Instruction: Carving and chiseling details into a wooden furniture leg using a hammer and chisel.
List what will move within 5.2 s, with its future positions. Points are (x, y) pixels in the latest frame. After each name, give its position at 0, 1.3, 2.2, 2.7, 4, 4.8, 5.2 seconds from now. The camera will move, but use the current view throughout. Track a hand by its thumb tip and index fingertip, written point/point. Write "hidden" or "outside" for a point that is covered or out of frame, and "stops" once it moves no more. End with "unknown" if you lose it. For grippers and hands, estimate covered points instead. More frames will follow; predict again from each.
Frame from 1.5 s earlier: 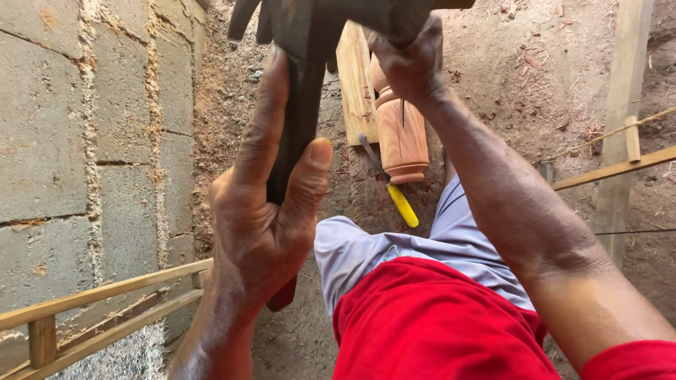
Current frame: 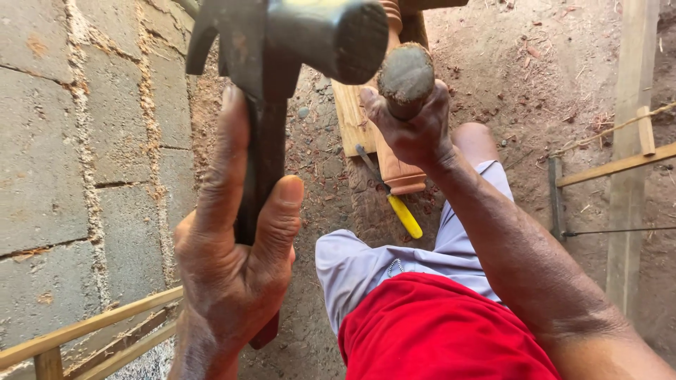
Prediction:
claw hammer: (264, 127) (382, 95) (274, 115) (277, 117) (286, 142) (291, 138) (326, 100)
wide chisel with wooden handle: (406, 106) (413, 89) (396, 69) (403, 76) (400, 92) (404, 95) (403, 100)
left hand: (291, 191)/(230, 107) (372, 138)/(381, 66) (298, 162)/(240, 77) (299, 159)/(246, 89) (305, 176)/(264, 119) (306, 177)/(267, 119) (333, 146)/(306, 67)
right hand: (366, 95)/(371, 98) (377, 96)/(384, 99) (367, 58)/(377, 74) (369, 64)/(375, 83) (374, 79)/(376, 88) (397, 136)/(398, 138) (397, 140)/(399, 141)

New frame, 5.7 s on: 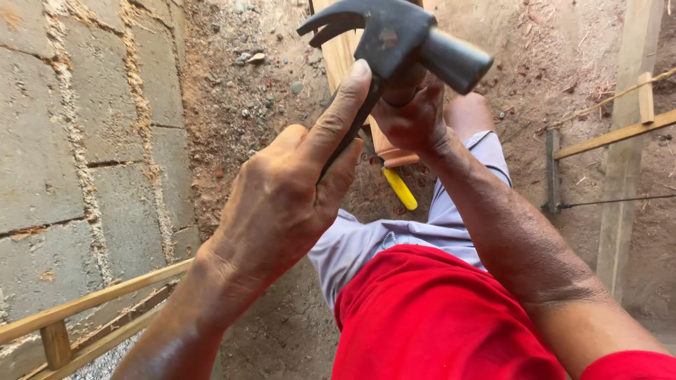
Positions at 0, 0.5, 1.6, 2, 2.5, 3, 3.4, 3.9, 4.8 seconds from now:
claw hammer: (364, 100) (357, 97) (350, 259) (348, 231) (354, 212) (361, 192) (367, 174) (352, 214) (365, 230)
wide chisel with wooden handle: (399, 97) (403, 97) (554, 109) (620, 56) outside hidden hidden hidden hidden
turned wooden furniture leg: (387, 137) (387, 137) (387, 137) (387, 137) (387, 137) (387, 137) (387, 137) outside (387, 17)
left hand: (358, 153)/(357, 75) (353, 155)/(332, 58) (360, 271)/(337, 235) (366, 244)/(364, 212) unknown
right hand: (395, 140)/(397, 138) (378, 114)/(380, 109) (495, 93)/(532, 72) (565, 92)/(568, 78) outside outside (589, 129)/(587, 109) (372, 129)/(423, 89) (379, 152)/(428, 108)

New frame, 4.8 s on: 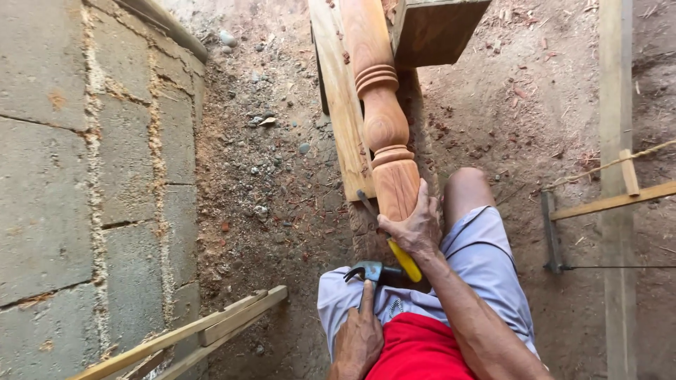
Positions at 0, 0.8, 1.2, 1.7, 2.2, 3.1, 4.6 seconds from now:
yellow-handled chisel: (391, 241) (391, 241) (391, 241) (397, 250) (427, 253) (471, 137) (421, 112)
turned wooden furniture leg: (383, 114) (386, 125) (394, 125) stops
right hand: (380, 220)/(426, 177) (384, 221)/(429, 179) (400, 256)/(451, 222) (407, 274)/(421, 264) (441, 272)/(445, 248) (490, 82)/(489, 93) (401, 70)/(403, 84)

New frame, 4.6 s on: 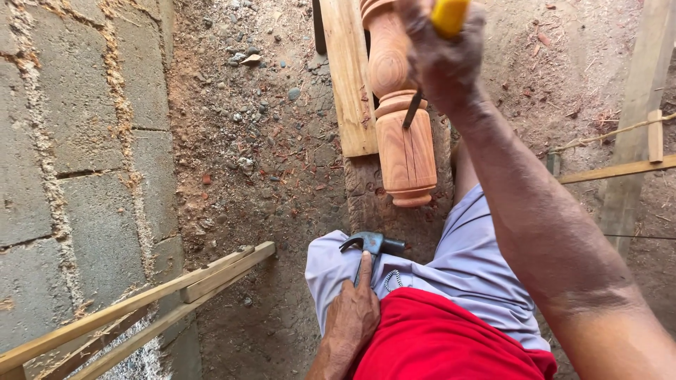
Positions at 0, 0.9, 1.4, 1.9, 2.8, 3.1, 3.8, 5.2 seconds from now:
claw hammer: (365, 269) (326, 244) (283, 222) (361, 161) (386, 142) (380, 150) (359, 295) (415, 286)
yellow-handled chisel: (431, 61) (392, 100) (406, 101) (408, 100) (406, 109) (401, 105) (594, 81) (571, 236)
turned wooden furniture leg: (391, 61) (391, 61) (391, 61) (391, 61) (391, 61) (391, 61) (391, 61) (431, 92)
left hand: (370, 292)/(362, 253) (339, 261)/(311, 221) (310, 251)/(246, 200) (368, 190)/(343, 134) (377, 165)/(373, 98) (376, 176)/(374, 110) (367, 312)/(345, 274) (445, 210)/(390, 164)
right hand: (411, 6)/(410, 27) (364, 73)/(379, 93) (371, 79)/(396, 100) (379, 90)/(379, 86) (381, 97)/(384, 94) (376, 94)/(383, 92) (497, 80)/(507, 67) (516, 225)/(532, 212)

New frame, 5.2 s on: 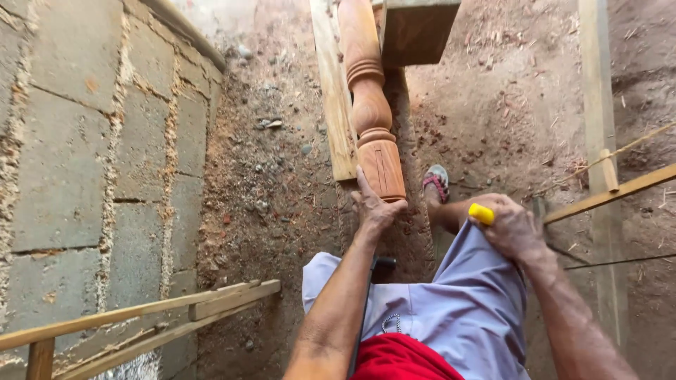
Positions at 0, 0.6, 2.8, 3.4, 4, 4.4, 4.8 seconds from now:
claw hammer: (371, 283) (371, 283) (350, 268) (349, 267) (346, 264) stops
yellow-handled chisel: (518, 230) (515, 221) (537, 72) (464, 82) (369, 73) (383, 75) (388, 79)
left hand: (404, 210)/(354, 170) (408, 207)/(357, 166) (349, 286)/(348, 255) stops
right hand: (472, 224)/(489, 214) (473, 211)/(483, 203) (622, 54)/(597, 72) (520, 6)/(504, 13) (354, 43)/(364, 67) (373, 37)/(380, 55) (378, 37)/(384, 58)

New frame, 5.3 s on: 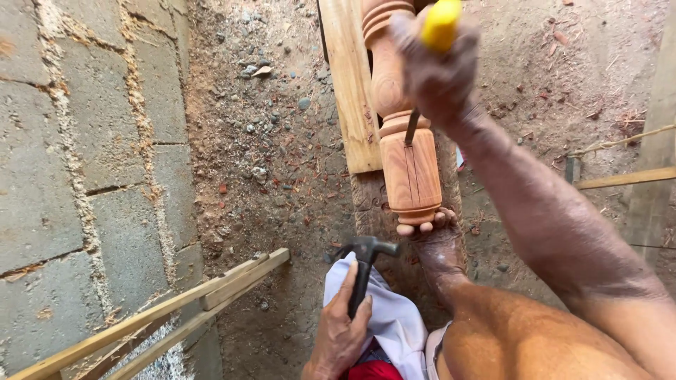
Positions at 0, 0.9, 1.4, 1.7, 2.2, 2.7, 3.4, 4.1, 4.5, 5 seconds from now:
claw hammer: (359, 283) (289, 127) (300, 70) (201, 78) (249, 181) (261, 211) (260, 224) (259, 177) (62, 129) (137, 88)
yellow-handled chisel: (427, 74) (417, 109) (414, 106) (410, 106) (395, 220) (454, 102) (381, 113) (393, 114) stops
left hand: (367, 300)/(353, 263) (320, 184)/(275, 118) (368, 132)/(384, 63) (346, 96)/(350, 24) (288, 230)/(233, 163) (290, 249)/(235, 193) (289, 261)/(236, 205) (292, 220)/(227, 148) (270, 158)/(243, 88) (351, 167)/(347, 99)
right hand: (380, 46)/(378, 54) (384, 75)/(397, 103) (378, 83)/(397, 107) (375, 91)/(387, 99) (412, 81)/(424, 96) (450, 44)/(464, 63) (334, 88)/(346, 104) (354, 91)/(374, 114) (357, 100)/(380, 120) (357, 103)/(373, 123)

